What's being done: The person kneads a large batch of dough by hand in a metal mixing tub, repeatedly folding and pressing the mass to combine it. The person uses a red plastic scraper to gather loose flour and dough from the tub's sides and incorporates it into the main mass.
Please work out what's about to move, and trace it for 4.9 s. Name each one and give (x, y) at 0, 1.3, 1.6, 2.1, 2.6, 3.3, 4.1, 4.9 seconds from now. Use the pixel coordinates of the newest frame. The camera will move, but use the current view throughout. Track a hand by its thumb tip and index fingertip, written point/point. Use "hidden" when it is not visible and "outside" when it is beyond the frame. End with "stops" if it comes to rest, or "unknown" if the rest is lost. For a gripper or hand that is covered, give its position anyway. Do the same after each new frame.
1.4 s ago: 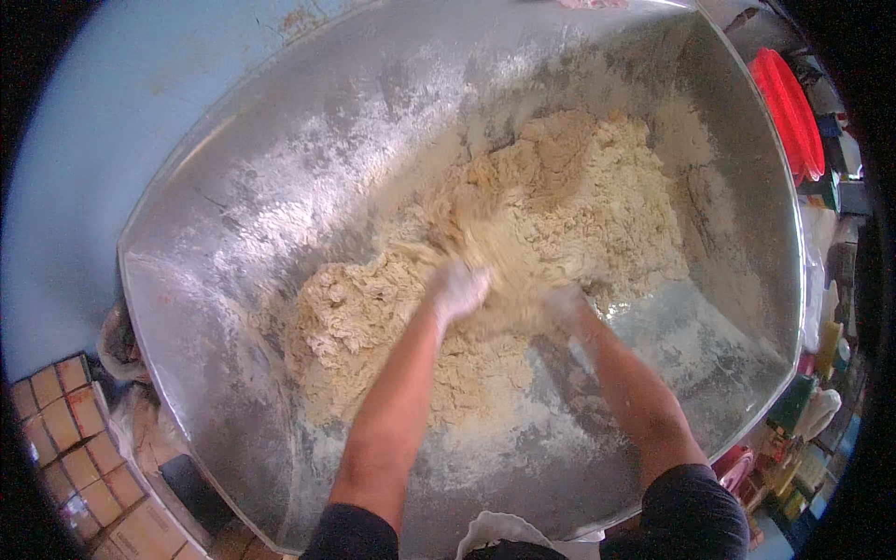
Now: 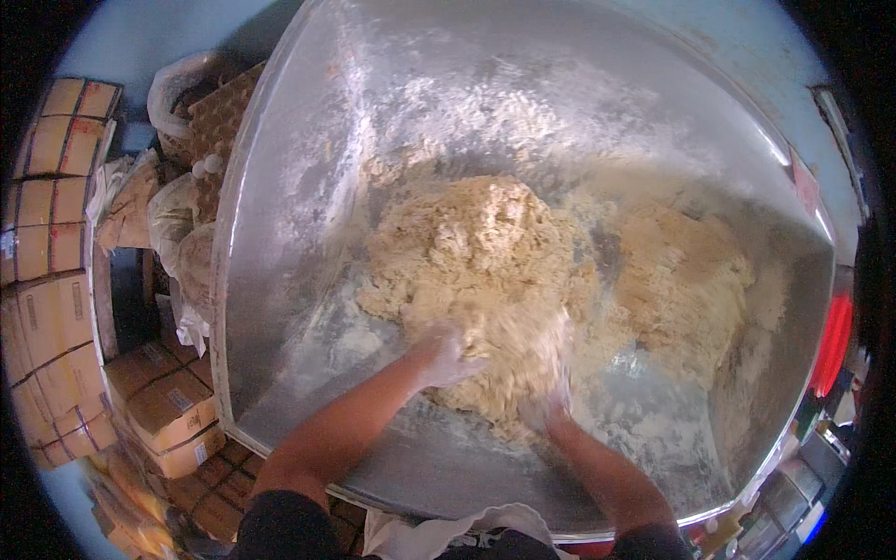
large mass of pale dough: (483, 287) (464, 257) (468, 271) (460, 222) (459, 307) (446, 247) (474, 266) (481, 251)
left hand: (485, 359)/(464, 343) (425, 333)/(418, 310) (454, 406)/(462, 373) (465, 191)/(452, 185) (439, 434)/(426, 417) (401, 245)/(396, 217) (506, 342)/(473, 322) (604, 372)/(608, 328)
right hand: (512, 391)/(525, 371) (460, 339)/(479, 296) (513, 392)/(517, 358) (521, 210)/(520, 189) (526, 416)/(524, 395) (468, 237)/(466, 214) (545, 360)/(538, 350) (577, 294)/(555, 286)

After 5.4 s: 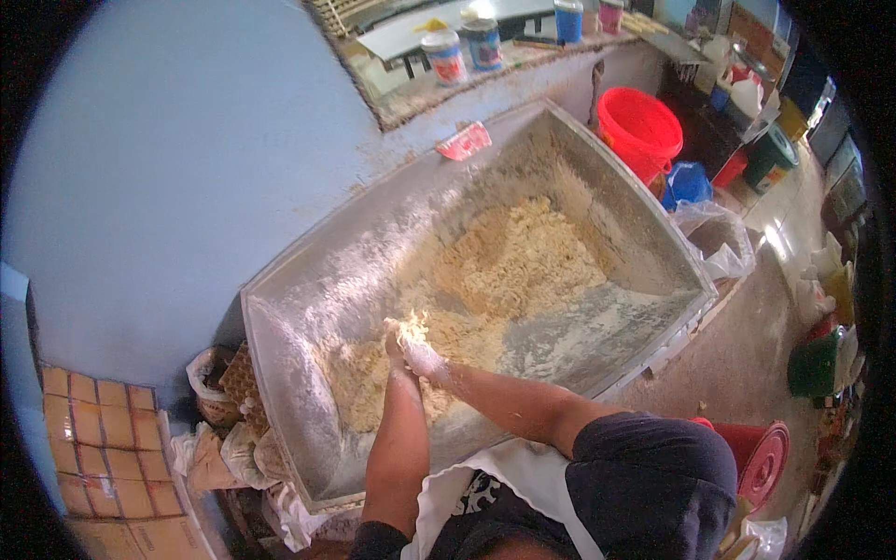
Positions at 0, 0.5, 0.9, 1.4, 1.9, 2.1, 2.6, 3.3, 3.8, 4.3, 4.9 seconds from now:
large mass of pale dough: (413, 361) (413, 361) (488, 328) (488, 341) (485, 360) (485, 365) (446, 376) (428, 386) (426, 377) (422, 390) (423, 376)
left hand: (394, 324)/(411, 315) (458, 294)/(457, 298) (474, 283)/(474, 293) (463, 283)/(451, 287) (486, 359)/(485, 355) (443, 322)/(438, 326) (539, 315)/(532, 322) (439, 435)/(436, 423) (440, 440)/(435, 433) (379, 402)/(369, 401) (428, 441)/(426, 434)
right hand: (396, 343)/(396, 330) (557, 302)/(549, 308) (559, 283)/(560, 291) (558, 298)/(559, 304) (539, 334)/(530, 323) (543, 322)/(537, 319) (562, 314)/(560, 318) (420, 372)/(411, 357) (448, 388)/(444, 381) (381, 362)/(373, 348) (463, 410)/(447, 399)

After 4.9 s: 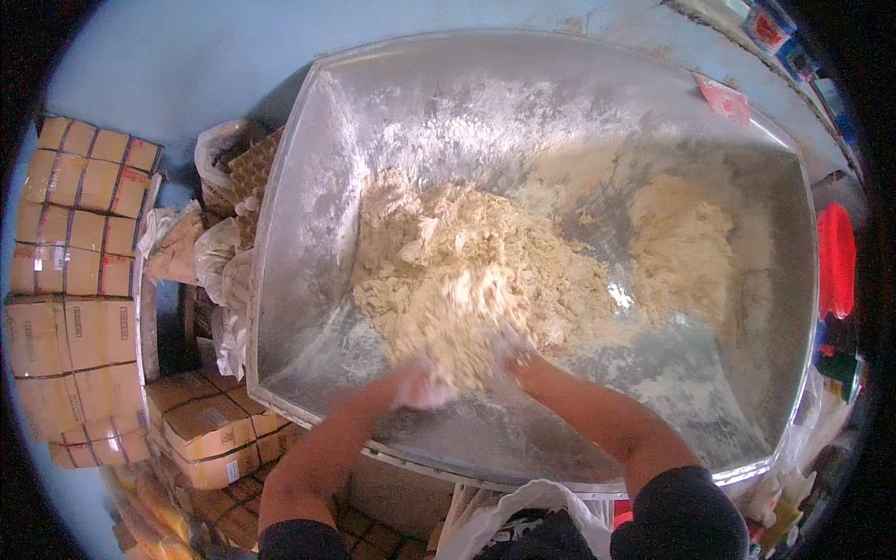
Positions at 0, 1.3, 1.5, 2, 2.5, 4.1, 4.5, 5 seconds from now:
large mass of pale dough: (469, 280) (474, 277) (487, 265) (598, 270) (593, 272) (496, 278) (457, 264) (459, 260)
left hand: (442, 381)/(442, 366) (498, 358)/(493, 338) (515, 286)/(501, 275) (622, 221)/(612, 216) (639, 340)/(629, 333) (576, 308)/(579, 302) (430, 336)/(442, 311) (475, 390)/(482, 368)
right hand: (496, 360)/(488, 335) (546, 312)/(544, 295) (544, 279)/(546, 261) (719, 323)/(708, 327) (663, 340)/(661, 325) (615, 339)/(598, 344) (459, 310)/(467, 275) (492, 272)/(467, 279)

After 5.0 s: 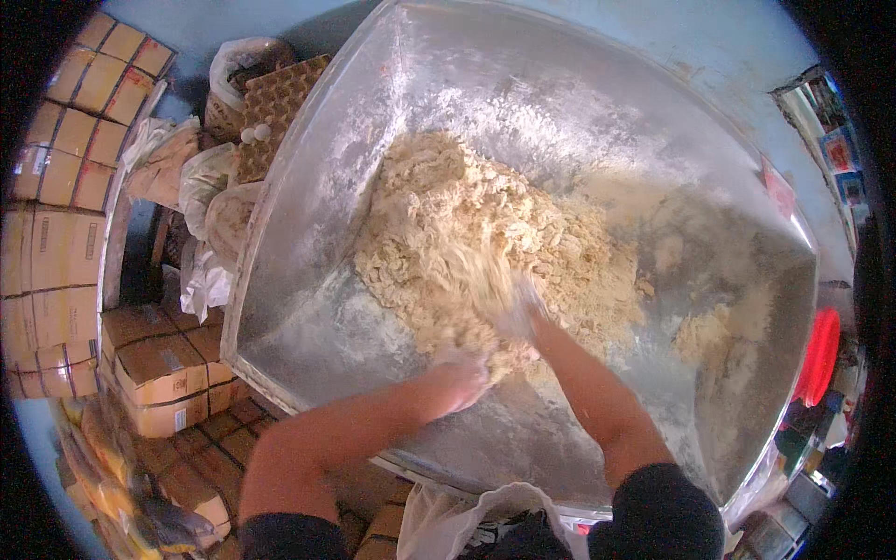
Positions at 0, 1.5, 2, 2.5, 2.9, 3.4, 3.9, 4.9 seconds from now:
large mass of pale dough: (483, 252) (485, 264) (471, 256) (490, 259) (475, 268) (458, 265) (468, 280) (497, 253)
left hand: (469, 391)/(480, 369) (467, 387)/(451, 372) (423, 208)/(415, 203) (480, 336)/(466, 320) (480, 365)/(473, 351) (456, 368)/(452, 352) (471, 386)/(467, 375) (537, 349)/(542, 333)
right hand: (514, 273)/(485, 274) (501, 339)/(502, 320) (481, 218)/(487, 194) (555, 299)/(565, 275) (671, 343)/(676, 333) (650, 317)/(665, 308) (680, 342)/(683, 337) (575, 368)/(571, 355)

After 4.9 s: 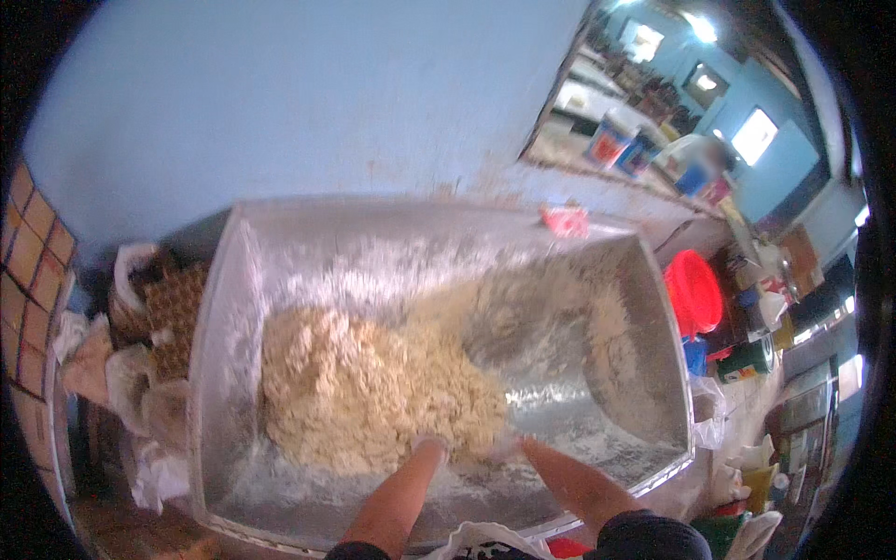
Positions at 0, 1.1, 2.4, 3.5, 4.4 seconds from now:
left hand: (442, 446)/(440, 434) (399, 375)/(402, 362) (430, 400)/(439, 409) (438, 409)/(414, 372) (361, 373)/(386, 374)
right hand: (474, 444)/(469, 437) (387, 400)/(377, 389) (394, 429)/(399, 432) (425, 390)/(415, 381) (396, 386)/(378, 386)

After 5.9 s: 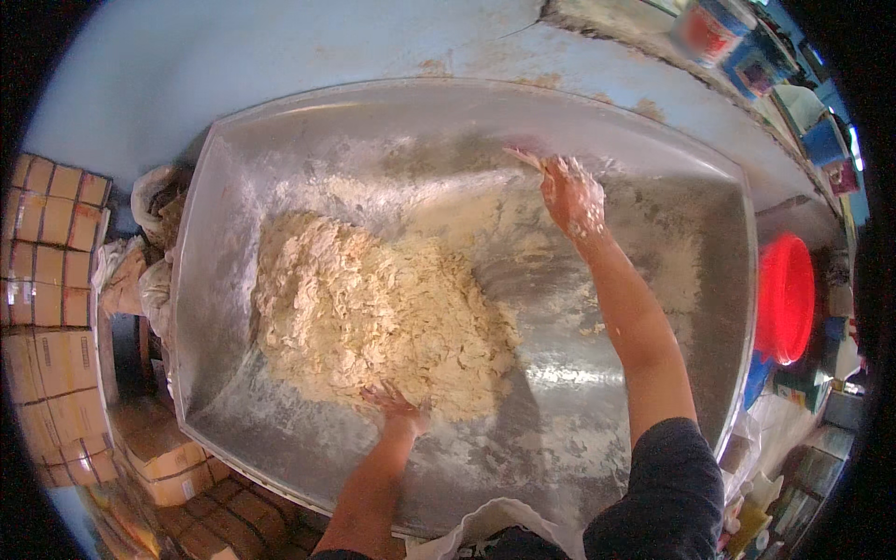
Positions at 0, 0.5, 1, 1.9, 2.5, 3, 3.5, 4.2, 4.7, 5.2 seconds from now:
red plastic scraper: (529, 158) (449, 272) (394, 256) (335, 231) (500, 271) (585, 218) (633, 180) (626, 213) (610, 274) (623, 340)
left hand: (428, 399)/(392, 380) (423, 412)/(399, 388) (380, 411)/(373, 373) (385, 404)/(385, 372) (372, 400)/(357, 370) (442, 398)/(395, 387) (451, 393)/(409, 389) (447, 392)/(414, 387) (443, 397)/(410, 387) (435, 402)/(400, 393)
right hand: (546, 182)/(547, 160) (452, 275)/(452, 267) (412, 248)/(409, 239) (341, 227)/(343, 221) (515, 278)/(515, 272) (594, 231)/(596, 221) (661, 187)/(653, 172) (630, 226)/(632, 212) (625, 281)/(620, 272) (628, 321)/(622, 316)

